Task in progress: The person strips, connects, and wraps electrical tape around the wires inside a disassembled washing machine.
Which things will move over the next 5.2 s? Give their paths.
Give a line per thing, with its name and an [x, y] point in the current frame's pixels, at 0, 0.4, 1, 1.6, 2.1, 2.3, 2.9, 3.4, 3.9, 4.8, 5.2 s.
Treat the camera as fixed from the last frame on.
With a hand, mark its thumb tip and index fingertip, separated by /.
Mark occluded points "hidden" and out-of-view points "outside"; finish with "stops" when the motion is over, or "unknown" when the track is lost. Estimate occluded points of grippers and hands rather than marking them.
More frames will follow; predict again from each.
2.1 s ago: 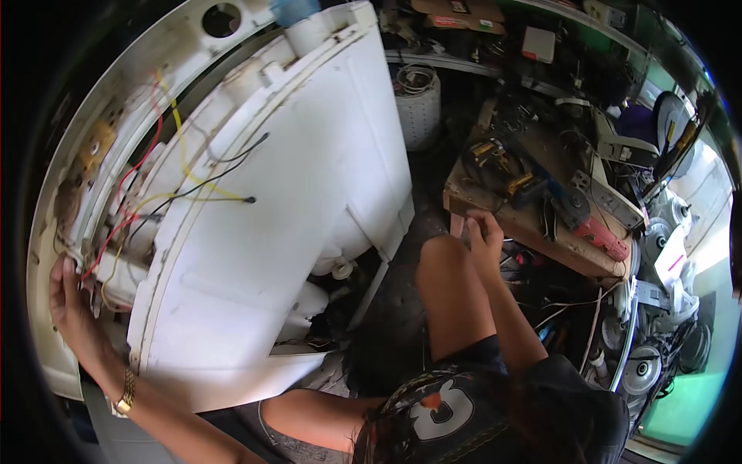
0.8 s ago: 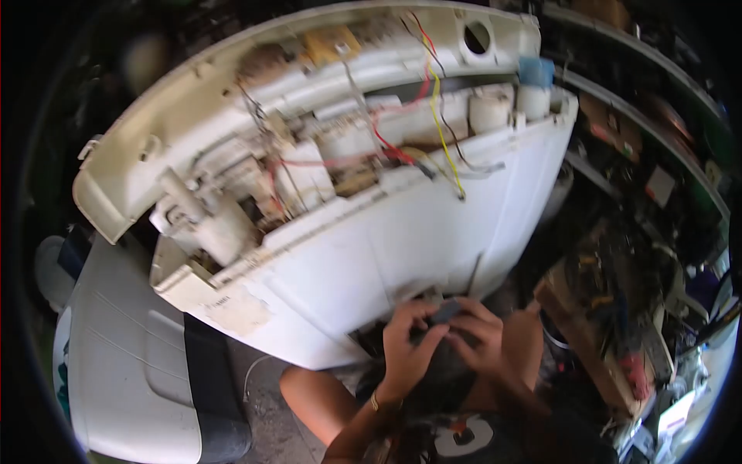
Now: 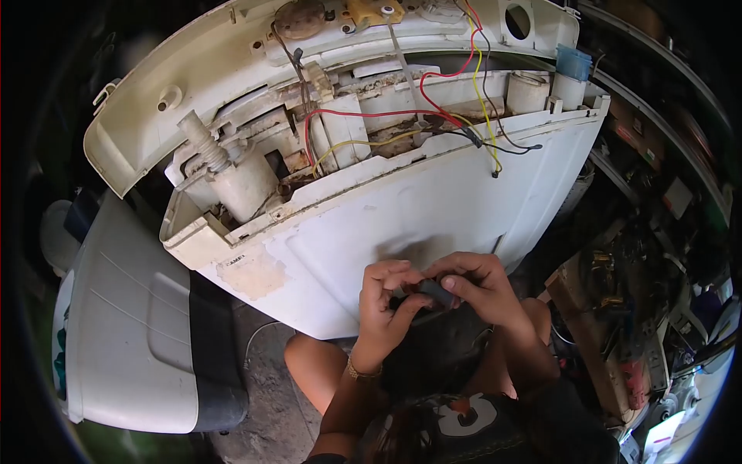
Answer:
gray electrical tape roll: [437, 291] [424, 303] [426, 313] [420, 315] [419, 308] [421, 286] [420, 252] [368, 162] outside outside outside
brown spliced wire: [298, 56] [298, 56] [298, 56] [298, 56] [298, 56] [298, 56] [298, 56] [298, 56] [299, 69] [289, 26] [280, 39]
left hand: [426, 295]/[397, 261] [423, 302]/[398, 251] [423, 307]/[409, 259] [414, 299]/[400, 262] [412, 297]/[398, 266] [404, 283]/[394, 266] [409, 264]/[397, 252] [372, 229]/[360, 221] [300, 111]/[287, 109] [281, 36]/[272, 35] [270, 51]/[269, 47]
right hand: [441, 281]/[426, 269] [441, 291]/[431, 293] [444, 303]/[444, 295] [439, 302]/[440, 294] [446, 300]/[441, 293] [438, 291]/[439, 247] [419, 278]/[438, 256] [385, 216]/[368, 200] [300, 58]/[254, 24] [289, 27]/[290, 12] [296, 39]/[291, 22]

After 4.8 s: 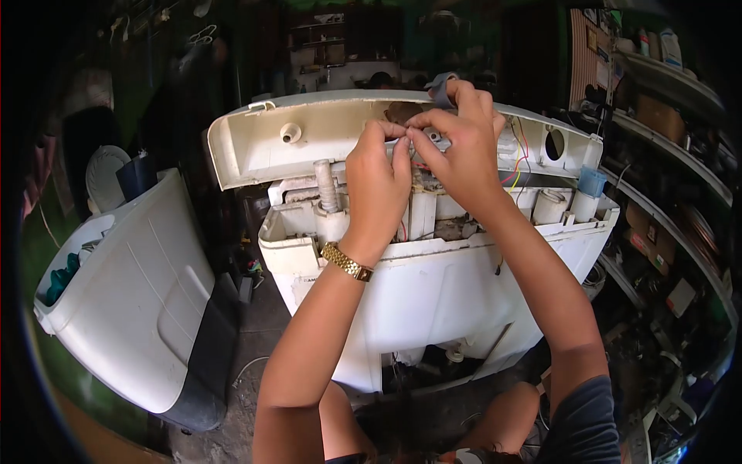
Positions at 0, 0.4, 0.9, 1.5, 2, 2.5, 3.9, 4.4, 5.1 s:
gray electrical tape roll: [442, 89] [437, 103] [454, 143] [432, 140] hidden hidden [419, 140] [411, 132] [405, 138]
brown spliced wire: [408, 131] [397, 135] [411, 142] [408, 143] [405, 140] [405, 135] [408, 147] [403, 143] [390, 139]
left hand: [404, 139]/[397, 133] [390, 142]/[389, 138] [402, 136]/[399, 131] [403, 140]/[393, 141] [403, 140]/[391, 141] [402, 142]/[397, 133] [400, 152]/[405, 144] [400, 152]/[403, 145] [384, 143]/[387, 135]
right hand: [413, 137]/[416, 125] [412, 144]/[413, 131] [442, 154]/[447, 131] [413, 139]/[412, 123] [412, 141]/[412, 135] [411, 135]/[411, 122] [418, 136]/[419, 130] [413, 144]/[407, 115] [403, 139]/[405, 127]

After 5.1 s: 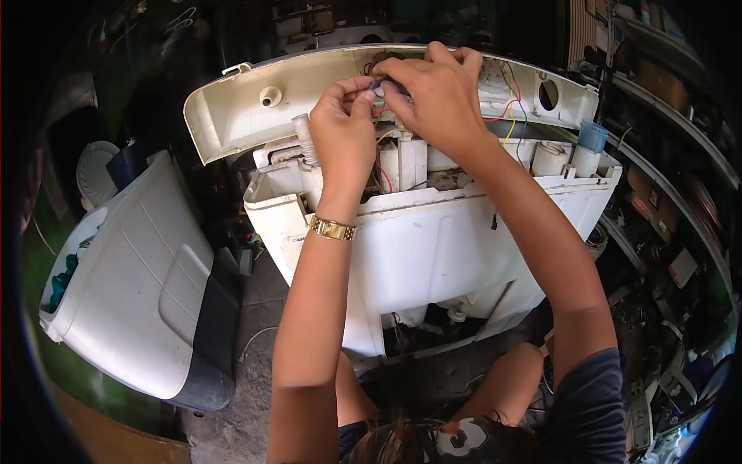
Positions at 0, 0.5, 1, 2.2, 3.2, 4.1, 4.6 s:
gray electrical tape roll: [388, 86] [395, 78] [401, 73] [402, 87] [382, 78] [413, 79] [419, 110]
brown spliced wire: [374, 89] [388, 96] [398, 100] [368, 89] [369, 98] [397, 101] [381, 97]
left hand: [367, 93]/[370, 85] [386, 100]/[388, 95] [390, 104]/[392, 100] [361, 88]/[361, 81] [375, 102]/[370, 95] [391, 106]/[390, 99] [373, 96]/[374, 91]
right hand: [386, 87]/[388, 75] [397, 77]/[385, 58] [411, 92]/[403, 45] [394, 91]/[389, 76] [384, 97]/[380, 38] [420, 114]/[402, 85] [399, 108]/[384, 83]

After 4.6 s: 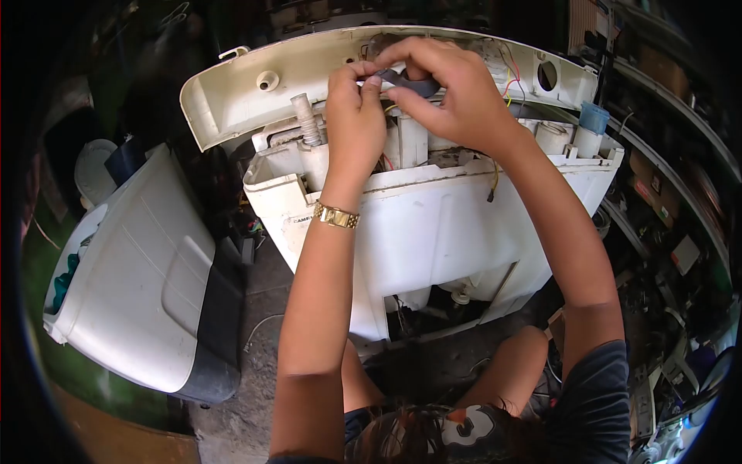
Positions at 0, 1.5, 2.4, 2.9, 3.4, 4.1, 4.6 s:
gray electrical tape roll: [417, 86] [395, 62] [402, 67] [388, 57] [407, 77] [407, 97] [407, 94]
left hand: [371, 76]/[372, 71] [388, 77]/[389, 70] [378, 75]/[380, 66] [385, 84]/[382, 79] [378, 78]/[377, 69] [377, 77]/[354, 69] [399, 93]/[380, 96]
right hand: [397, 84]/[381, 61] [403, 58]/[391, 45] [404, 67]/[397, 48] [389, 80]/[384, 43] [399, 80]/[399, 67] [380, 69]/[399, 76] [379, 67]/[394, 82]

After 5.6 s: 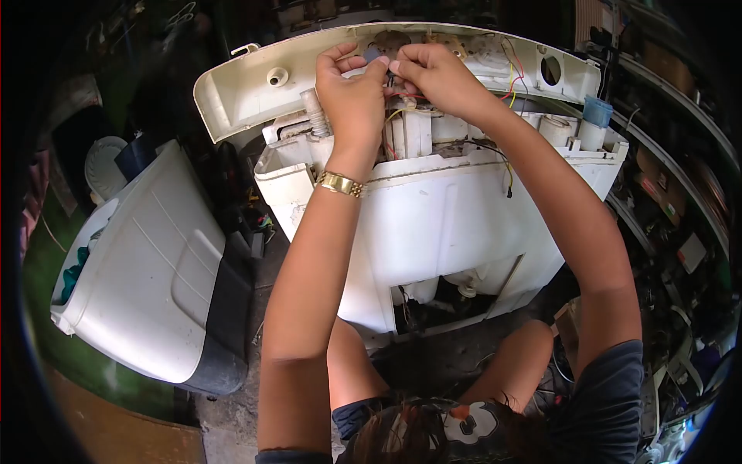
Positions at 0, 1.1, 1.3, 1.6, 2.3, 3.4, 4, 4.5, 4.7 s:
gray electrical tape roll: [373, 56] [389, 69] [390, 73] [391, 77] hidden hidden hidden hidden hidden
brown spliced wire: [390, 65] [377, 71] [375, 73] [380, 69] [391, 64] [393, 71] [393, 72] [386, 77] [393, 77]
left hand: [388, 56]/[353, 45] [374, 70]/[375, 70] [370, 70]/[372, 68] [376, 63]/[374, 65] [383, 66]/[374, 63] [402, 80]/[377, 78] [388, 70]/[384, 72] [363, 65]/[364, 59] [396, 85]/[389, 82]
right hand: [389, 66]/[400, 83] [396, 79]/[398, 55] [386, 85]/[390, 62] [391, 84]/[392, 66] [314, 194]/[324, 177] [396, 71]/[419, 70] [399, 74]/[408, 70] [397, 72]/[406, 64] [401, 68]/[411, 71]

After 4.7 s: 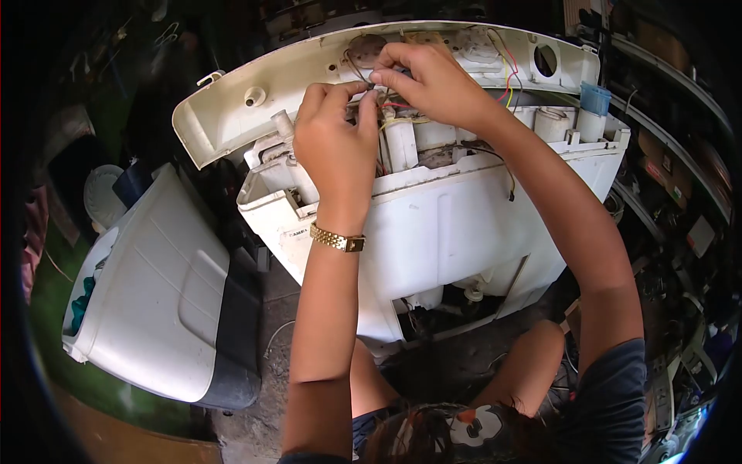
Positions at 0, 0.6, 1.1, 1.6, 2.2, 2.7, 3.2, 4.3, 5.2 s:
gray electrical tape roll: hidden [508, 126] [475, 330] [457, 344] [567, 301] hidden hidden hidden hidden
brown spliced wire: [370, 86] [388, 69] [356, 86] [356, 86] hidden hidden hidden hidden hidden
thin dark wire bundle: hidden hidden hidden hidden hidden [417, 314] [406, 316] [414, 315] [397, 315]
left hand: [370, 96]/[362, 93] [364, 91]/[355, 90] [435, 327]/[430, 312] [446, 353]/[445, 337] [429, 347]/[414, 327] [420, 320]/[419, 312] [417, 326]/[414, 330] [415, 323]/[416, 320] [398, 320]/[400, 319]
right hand: [374, 76]/[387, 77] [510, 87]/[519, 70] [477, 337]/[487, 316] [457, 361]/[468, 333] [562, 305]/[569, 294] [556, 296]/[560, 289] [410, 318]/[414, 312] [417, 305]/[414, 310] [438, 306]/[439, 298]

